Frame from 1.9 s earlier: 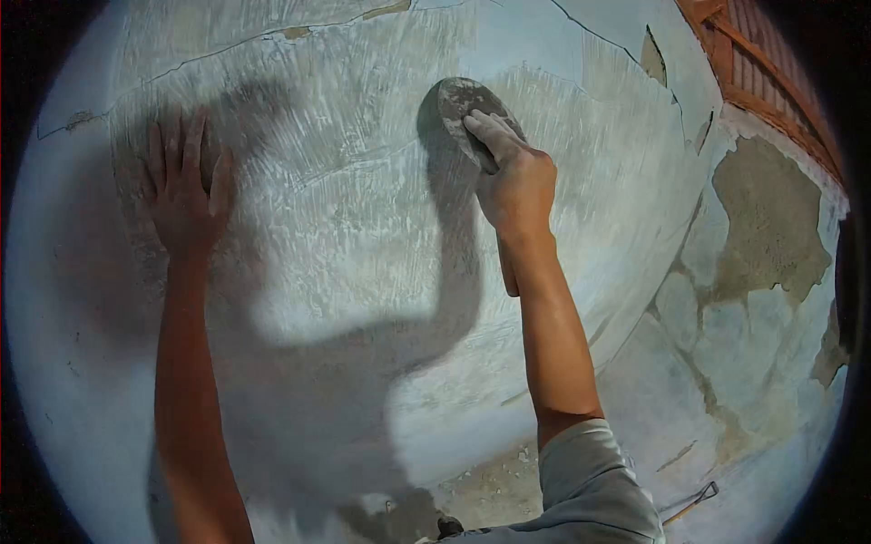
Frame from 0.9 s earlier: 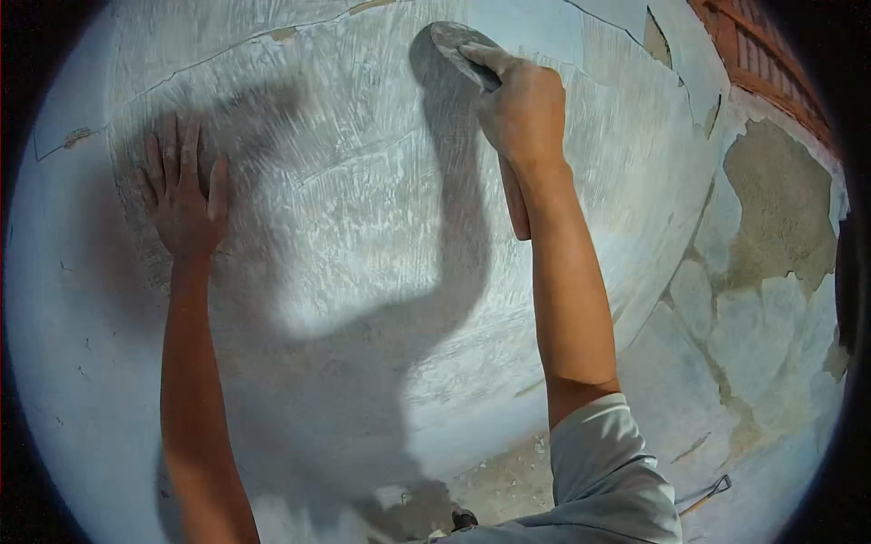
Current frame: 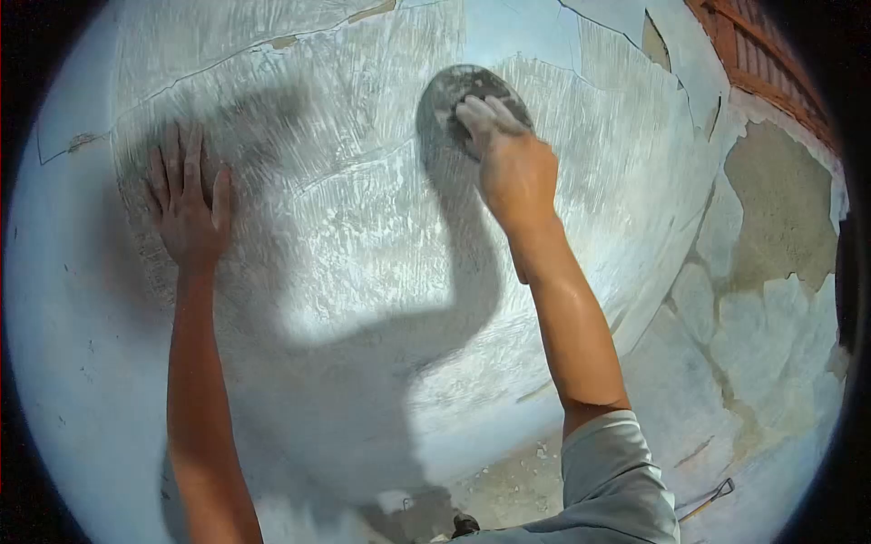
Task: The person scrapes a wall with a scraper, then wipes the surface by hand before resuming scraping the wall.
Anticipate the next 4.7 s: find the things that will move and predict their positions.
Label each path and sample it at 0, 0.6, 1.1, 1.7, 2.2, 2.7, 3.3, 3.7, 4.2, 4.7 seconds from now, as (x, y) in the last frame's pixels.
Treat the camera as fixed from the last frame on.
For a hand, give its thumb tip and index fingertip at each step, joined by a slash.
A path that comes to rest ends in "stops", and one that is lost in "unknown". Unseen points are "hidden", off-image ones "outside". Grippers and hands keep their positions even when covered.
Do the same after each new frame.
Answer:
metal trowel scraper with wooden handle: (471, 102) (480, 71) (486, 76) (482, 75) (478, 120) (472, 93) (470, 122) (477, 123) (476, 81) (479, 114)
right hand: (486, 128)/(463, 108) (487, 102)/(476, 79) (496, 109)/(479, 87) (478, 98)/(464, 82) (485, 144)/(471, 102) (487, 133)/(482, 85) (491, 146)/(470, 120) (484, 150)/(469, 123) (500, 109)/(480, 88) (495, 143)/(483, 104)

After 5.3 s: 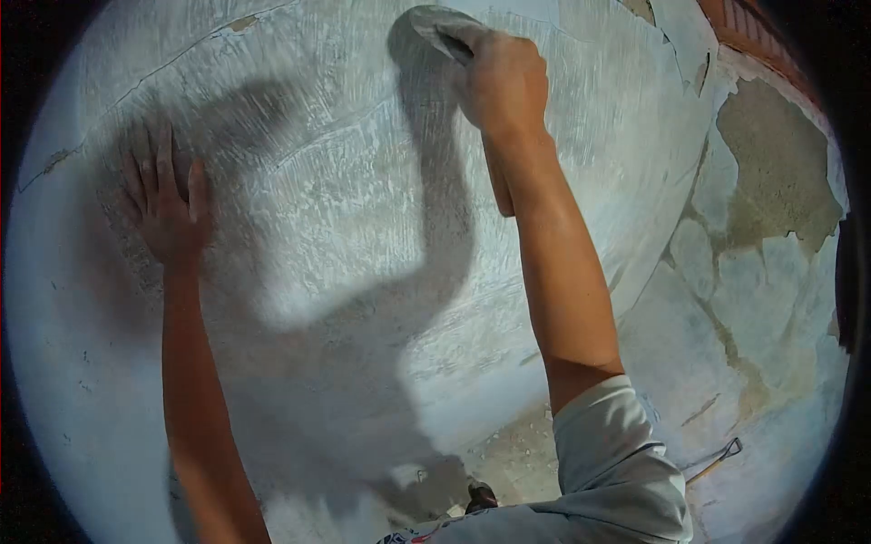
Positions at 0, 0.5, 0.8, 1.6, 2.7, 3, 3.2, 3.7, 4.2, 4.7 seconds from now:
metal trowel scraper with wooden handle: (446, 31) (443, 47) (438, 36) (454, 35) (463, 38) (467, 38) (473, 65) (466, 38) (477, 70) (472, 39)
right hand: (469, 62)/(456, 37) (468, 75)/(448, 49) (468, 72)/(447, 45) (485, 60)/(461, 33) (486, 66)/(463, 35) (493, 68)/(471, 37) (489, 89)/(467, 60) (483, 67)/(466, 41) (490, 89)/(472, 63) (498, 69)/(478, 36)

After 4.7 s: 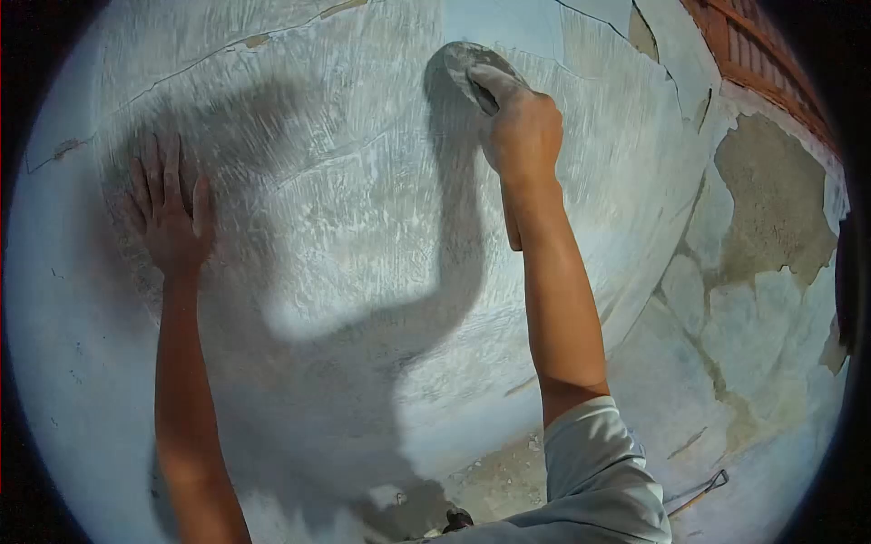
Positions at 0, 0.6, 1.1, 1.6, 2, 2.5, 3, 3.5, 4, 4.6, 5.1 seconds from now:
metal trowel scraper with wooden handle: (475, 76) (473, 99) (481, 75) (484, 101) (489, 87) (492, 67) (493, 86) (501, 59) (498, 91) (507, 79) (514, 70)
right hand: (498, 107)/(481, 73) (488, 121)/(468, 94) (503, 97)/(484, 79) (500, 119)/(477, 96) (507, 111)/(490, 83) (514, 97)/(493, 71) (512, 113)/(493, 82) (519, 94)/(504, 60) (515, 113)/(500, 82) (520, 101)/(505, 74) (530, 100)/(516, 69)

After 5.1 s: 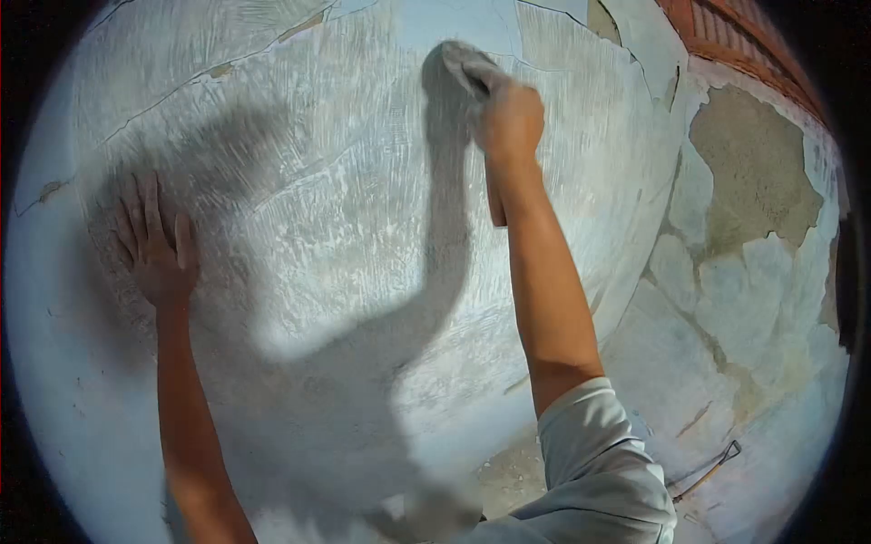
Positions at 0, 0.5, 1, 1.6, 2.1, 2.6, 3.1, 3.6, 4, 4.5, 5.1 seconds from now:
metal trowel scraper with wooden handle: (471, 71) (475, 79) (475, 59) (470, 68) (472, 79) (483, 75) (483, 75) (482, 77) (488, 111) hidden hidden
right hand: (489, 98)/(472, 69) (489, 107)/(475, 71) (491, 86)/(478, 63) (485, 97)/(470, 64) (490, 105)/(472, 71) (500, 101)/(486, 71) (496, 109)/(483, 73) (497, 107)/(488, 70) (497, 152)/(496, 108) (536, 425)/(531, 430) (530, 398)/(527, 400)

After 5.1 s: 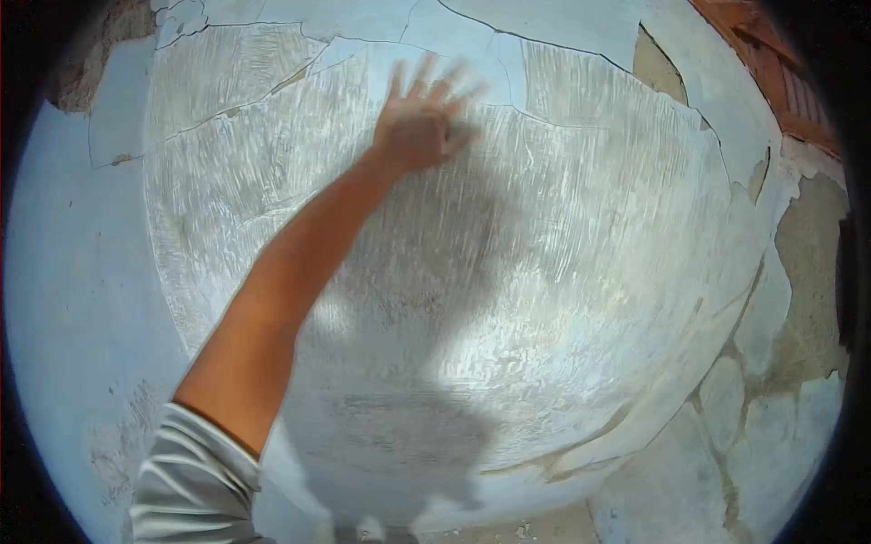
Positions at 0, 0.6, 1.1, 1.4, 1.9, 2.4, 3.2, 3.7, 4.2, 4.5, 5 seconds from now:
metal trowel scraper with wooden handle: hidden hidden (564, 86) (566, 108) (525, 114) (539, 119) (572, 129) (512, 110) (510, 113) (518, 109) (482, 107)
left hand: (469, 131)/(474, 90) (322, 144)/(324, 105) (275, 196)/(270, 159) (262, 206)/(256, 171) stops
right hand: (482, 490)/(484, 490) (483, 510)/(491, 496) (575, 107)/(613, 79) (551, 119)/(603, 92) (519, 130)/(568, 97) (527, 141)/(574, 109) (557, 134)/(614, 120) (491, 133)/(552, 109) (489, 131)/(548, 112) (497, 122)/(555, 102) (467, 134)/(524, 102)

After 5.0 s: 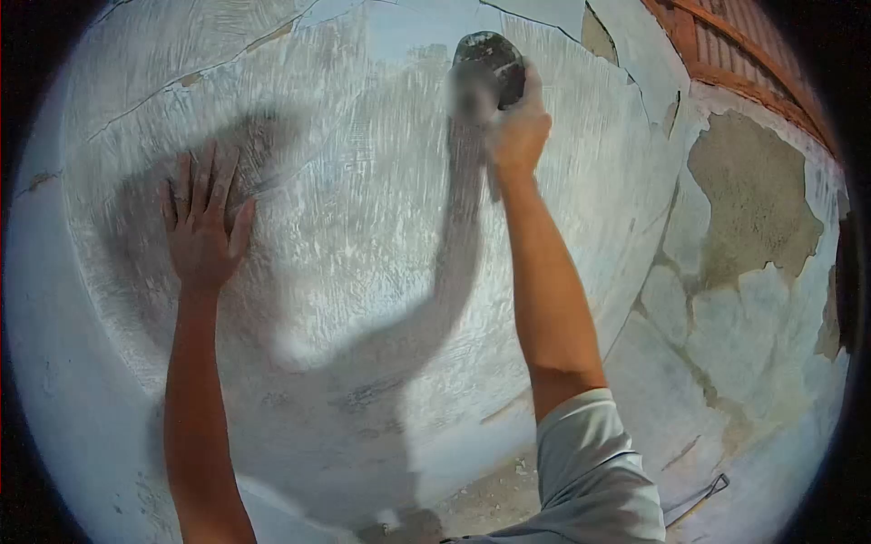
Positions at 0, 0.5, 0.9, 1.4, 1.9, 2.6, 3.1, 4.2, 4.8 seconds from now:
metal trowel scraper with wooden handle: (490, 71) (523, 81) (480, 75) (521, 81) (477, 83) (492, 72) (537, 89) (505, 78) (468, 173)
left hand: (246, 198)/(233, 151) (245, 196)/(232, 150) (242, 200)/(232, 154) (236, 206)/(225, 159) (240, 206)/(228, 161) (243, 214)/(229, 167) (245, 215)/(227, 167) (276, 258)/(225, 181) (301, 292)/(245, 236)
right hand: (477, 95)/(527, 70) (505, 93)/(559, 76) (466, 96)/(522, 68) (506, 93)/(554, 67) (465, 107)/(514, 76) (483, 95)/(532, 66) (523, 87)/(568, 75) (489, 94)/(535, 73) (469, 197)/(504, 156)

